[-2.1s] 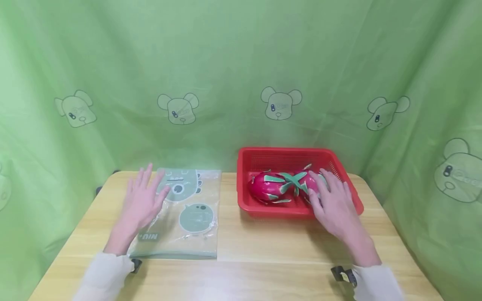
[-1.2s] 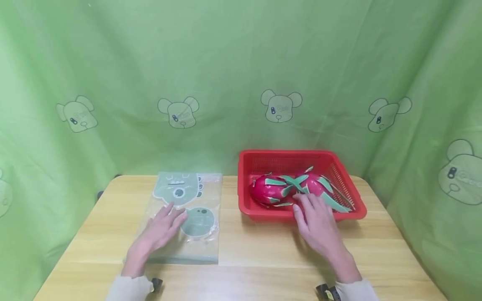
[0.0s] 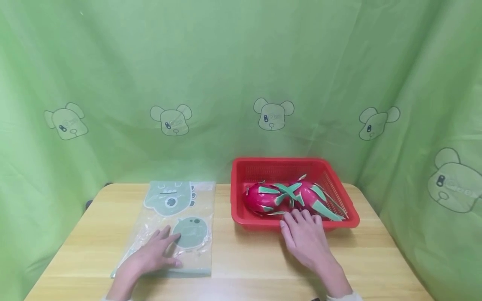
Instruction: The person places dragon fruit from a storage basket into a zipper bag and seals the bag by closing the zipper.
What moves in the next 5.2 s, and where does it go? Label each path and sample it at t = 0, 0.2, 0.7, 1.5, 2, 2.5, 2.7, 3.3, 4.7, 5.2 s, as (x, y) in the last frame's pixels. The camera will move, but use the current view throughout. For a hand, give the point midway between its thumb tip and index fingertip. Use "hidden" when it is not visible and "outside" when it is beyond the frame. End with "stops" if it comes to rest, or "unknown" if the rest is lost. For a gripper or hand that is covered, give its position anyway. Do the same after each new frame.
clear zipper bag with green print: (175, 226) (175, 226) (174, 226) (176, 223) (176, 223) (173, 224) (174, 224) (170, 222) (147, 203) (161, 192)
left hand: (194, 247) (192, 252) (183, 253) (188, 245) (183, 233) (176, 235) (178, 234) (168, 215) (132, 188) (148, 180)

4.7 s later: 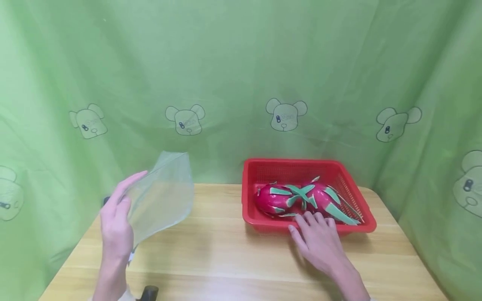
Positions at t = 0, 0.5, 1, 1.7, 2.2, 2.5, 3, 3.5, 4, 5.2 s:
clear zipper bag with green print: (160, 199) (174, 189) (184, 191) (204, 208) (206, 213) (198, 209) (201, 213) (194, 211) (193, 212) (183, 202)
left hand: (147, 184) (162, 177) (177, 176) (213, 186) (214, 189) (198, 184) (210, 188) (194, 183) (194, 182) (183, 177)
right hand: (302, 222) (302, 222) (294, 218) (254, 199) (253, 205) (250, 209) (247, 207) (249, 207) (244, 205) (279, 184)

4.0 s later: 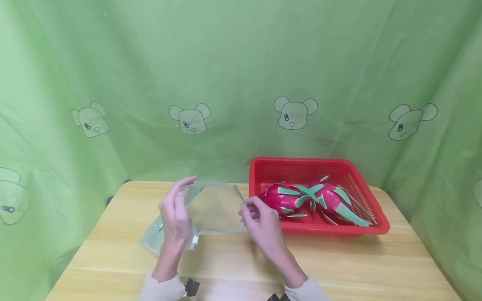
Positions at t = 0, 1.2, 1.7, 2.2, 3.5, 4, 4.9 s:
clear zipper bag with green print: (200, 215) (190, 204) stops
left hand: (200, 184) (189, 178) stops
right hand: (252, 206) (288, 185) (292, 187) (293, 189) (305, 201) (303, 195) (303, 193)

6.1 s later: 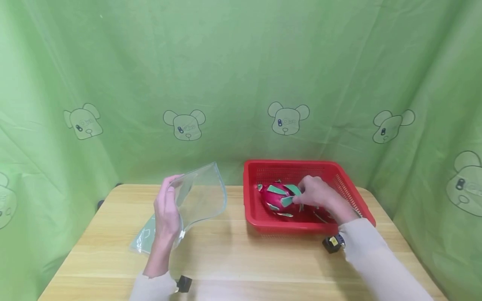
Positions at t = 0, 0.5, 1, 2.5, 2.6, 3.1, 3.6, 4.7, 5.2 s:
pink dragon fruit with green leaves: (279, 197) (277, 197) (278, 195) (281, 190) (281, 188) (278, 184) (271, 182) (252, 192) (238, 198)
right hand: (305, 199) (306, 198) (306, 196) (315, 192) (317, 192) (317, 188) (312, 191) (300, 198) (287, 203)

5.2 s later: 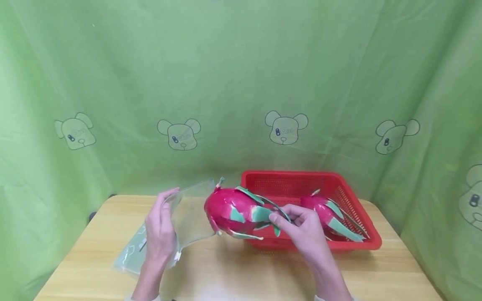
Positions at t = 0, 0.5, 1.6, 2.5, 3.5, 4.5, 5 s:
clear zipper bag with green print: (177, 226) (179, 227) (150, 240) (152, 242) (155, 239) (154, 232) (156, 230)
pink dragon fruit with green leaves: (231, 212) (225, 216) (212, 225) (210, 222) (204, 218) (199, 225) (200, 225)
left hand: (185, 195) (190, 195) (199, 198) (205, 199) stops
right hand: (284, 217) (275, 219) (250, 227) (241, 225) (227, 227) (219, 235) (221, 238)

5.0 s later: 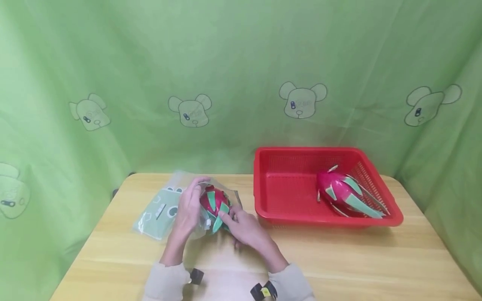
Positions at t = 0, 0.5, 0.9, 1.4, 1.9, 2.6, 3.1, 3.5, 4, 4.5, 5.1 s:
clear zipper bag with green print: (172, 208) (169, 208) (168, 207) (168, 208) (168, 206) (170, 204) (171, 202) (179, 203) (181, 202) (184, 205) (190, 211)
pink dragon fruit with green leaves: (215, 204) (212, 204) (212, 203) (208, 204) (206, 203) (206, 201) (203, 198) (199, 201) (195, 201) (194, 201) (199, 206)
left hand: (217, 181) (216, 184) (219, 189) (220, 187) (217, 186) (216, 186) (214, 185) (206, 181) (201, 180) (194, 178) (190, 179)
right hand: (235, 216) (233, 217) (233, 211) (220, 213) (214, 217) (215, 213) (209, 212) (223, 199) (240, 194) (237, 193) (238, 179)

